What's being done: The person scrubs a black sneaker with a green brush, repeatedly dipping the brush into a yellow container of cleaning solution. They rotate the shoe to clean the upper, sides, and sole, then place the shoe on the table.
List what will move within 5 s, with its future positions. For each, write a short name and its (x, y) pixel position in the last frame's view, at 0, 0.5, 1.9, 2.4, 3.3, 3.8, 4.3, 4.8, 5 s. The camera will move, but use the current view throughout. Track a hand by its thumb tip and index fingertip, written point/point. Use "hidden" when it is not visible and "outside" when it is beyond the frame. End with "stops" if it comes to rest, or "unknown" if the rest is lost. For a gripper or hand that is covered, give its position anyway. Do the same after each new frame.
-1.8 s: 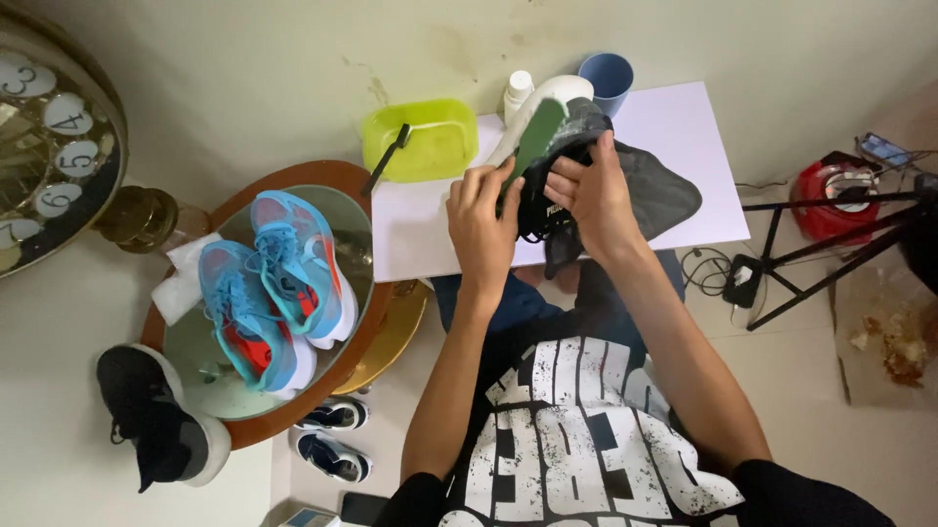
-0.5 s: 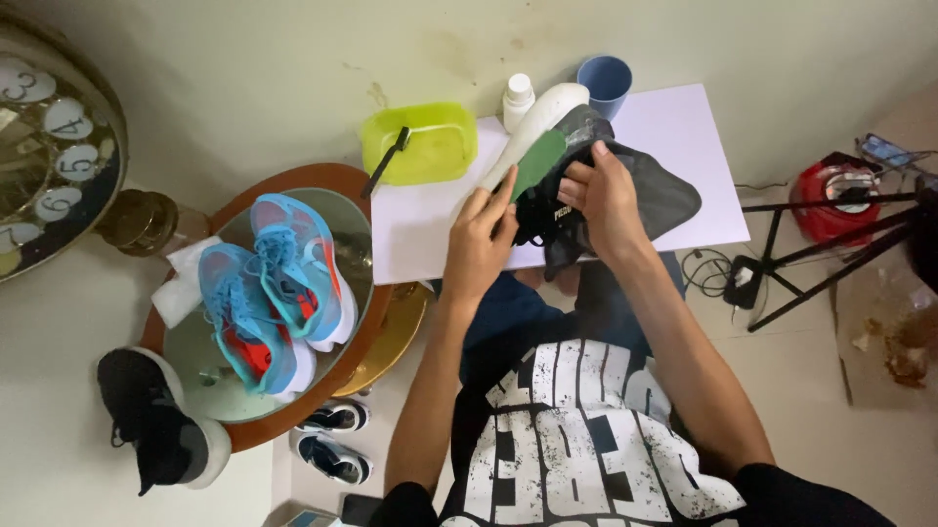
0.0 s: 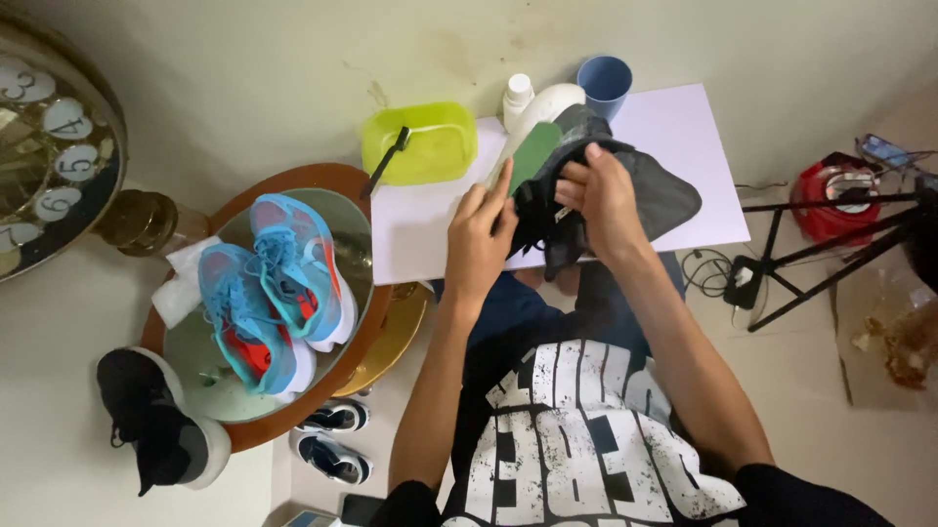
black sneaker with white sole: (539, 173) (541, 170) (520, 186) (530, 189) (520, 201) (522, 188) (520, 181) (524, 181) (526, 191)
green scrub brush: (528, 161) (528, 140) (507, 204) (520, 184) (512, 161) (509, 173) (515, 170) (501, 180) (505, 172)
left hand: (506, 200)/(507, 156) (504, 179)/(507, 136) (491, 242)/(489, 203) (512, 230)/(502, 192) (508, 199)/(496, 166) (505, 211)/(495, 176) (504, 213)/(497, 173) (490, 224)/(484, 184) (496, 211)/(489, 176)
right hand: (592, 152)/(584, 150) (585, 154)/(571, 149) (562, 161)/(565, 150) (545, 148)/(552, 140) (573, 146)/(564, 141) (564, 158)/(559, 137) (565, 166)/(564, 139) (573, 164)/(570, 139) (566, 166)/(573, 136)

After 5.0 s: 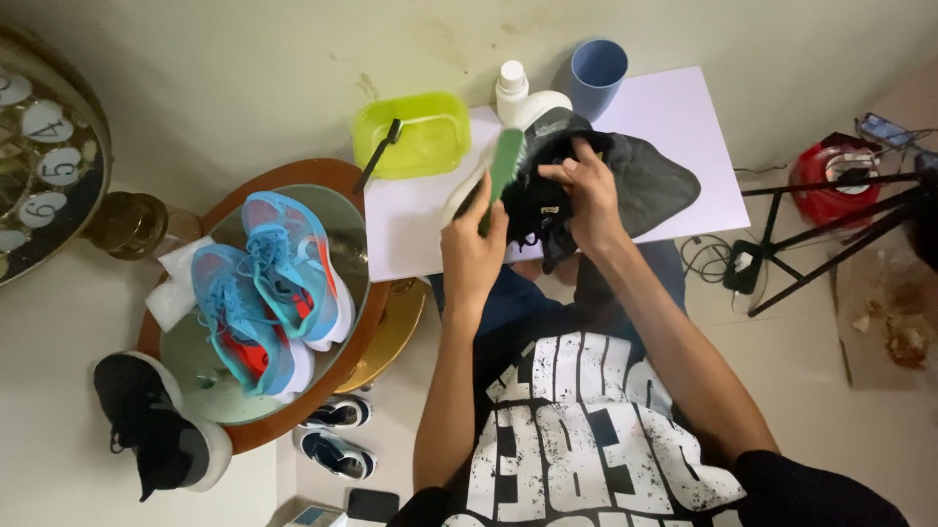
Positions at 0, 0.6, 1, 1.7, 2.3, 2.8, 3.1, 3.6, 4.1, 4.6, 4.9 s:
black sneaker with white sole: (525, 184) (512, 203) (516, 202) (496, 200) (494, 203) (492, 197) (493, 200) (493, 196) (503, 197) (502, 195) (509, 192)
green scrub brush: (503, 167) (422, 137) (433, 134) (416, 125) (506, 183) (496, 212) (524, 165) (528, 170) (510, 183) (481, 214) (499, 178)
left hand: (494, 207)/(486, 171) (420, 157)/(414, 138) (426, 148)/(429, 141) (410, 149)/(404, 123) (497, 230)/(496, 182) (490, 257)/(487, 215) (523, 209)/(517, 166) (516, 210)/(524, 170) (504, 224)/(510, 182) (475, 254)/(482, 209) (495, 223)/(501, 178)
right hand: (565, 159)/(572, 127) (534, 190)/(548, 154) (537, 194)/(548, 210) (515, 188)/(504, 184) (520, 207)/(529, 163) (521, 207)/(530, 165) (531, 215)/(535, 174) (533, 212)/(528, 173) (524, 203)/(548, 170) stops

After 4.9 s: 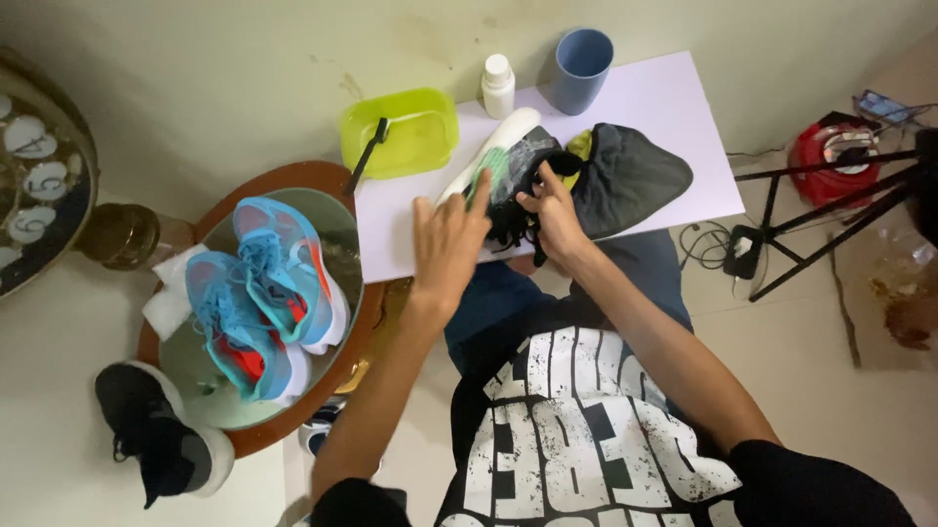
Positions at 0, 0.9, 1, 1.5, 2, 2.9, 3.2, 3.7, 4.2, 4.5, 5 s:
black sneaker with white sole: (501, 187) (501, 192) (499, 188) (501, 186) (500, 187) (496, 189) (494, 189) (485, 194) (481, 188) stops
green scrub brush: (488, 174) (481, 191) (499, 172) (493, 165) (466, 186) (480, 220) (498, 177) (496, 176) (498, 170) (503, 194) (501, 191)
left hand: (486, 220)/(489, 174) (483, 234)/(483, 189) (497, 207)/(500, 167) (483, 195)/(495, 164) (456, 218)/(467, 188) (473, 255)/(481, 213) (491, 214)/(497, 171) (488, 214)/(493, 169) (494, 209)/(494, 164) (500, 236)/(501, 187) (500, 228)/(497, 185)

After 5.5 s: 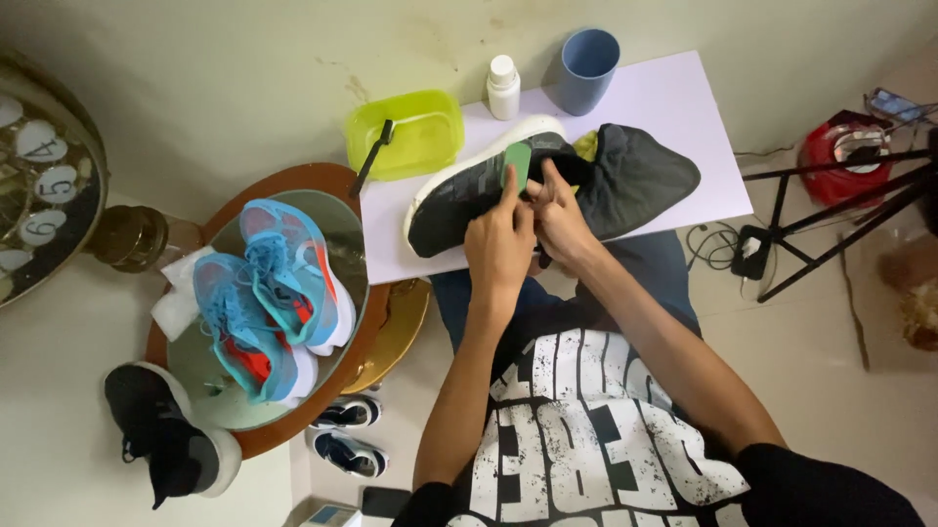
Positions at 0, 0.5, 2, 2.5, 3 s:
green scrub brush: (514, 170) (517, 150) (445, 199) (412, 142) (422, 130)
left hand: (515, 206)/(509, 166) (519, 182)/(512, 142) (451, 236)/(444, 195) (417, 154)/(402, 140) (414, 137)/(413, 135)
right hand: (527, 211)/(547, 159) (531, 218)/(546, 157) (513, 206)/(547, 161) (521, 195)/(538, 213) (514, 189)/(545, 202)

